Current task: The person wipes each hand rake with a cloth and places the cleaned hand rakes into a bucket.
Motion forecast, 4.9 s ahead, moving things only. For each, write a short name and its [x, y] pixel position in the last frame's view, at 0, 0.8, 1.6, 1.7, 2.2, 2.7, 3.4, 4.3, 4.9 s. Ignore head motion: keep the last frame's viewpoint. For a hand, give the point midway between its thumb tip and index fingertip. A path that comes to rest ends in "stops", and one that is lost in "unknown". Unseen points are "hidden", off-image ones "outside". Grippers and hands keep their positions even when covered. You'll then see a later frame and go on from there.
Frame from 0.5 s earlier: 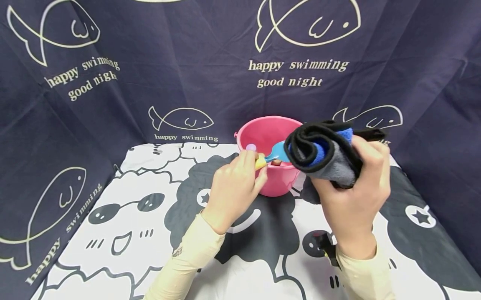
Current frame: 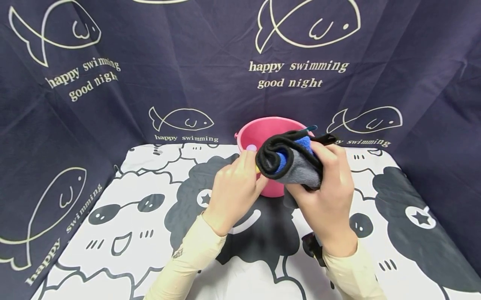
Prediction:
rolled gray and blue cloth with black trim: [293, 158] [289, 153] [293, 152] [294, 152] [303, 147] [306, 146] [312, 145] [316, 147] [319, 146]
blue hand rake with yellow handle: [258, 169] [265, 171] [268, 168] [269, 167] [276, 165] [278, 165] [279, 165] [279, 164] [267, 149]
left hand: [264, 162] [264, 168] [266, 164] [266, 163] [267, 163] [269, 163] [270, 164] [274, 166] [260, 160]
right hand: [304, 155] [301, 153] [304, 150] [304, 150] [317, 145] [321, 144] [327, 142] [333, 141] [333, 142]

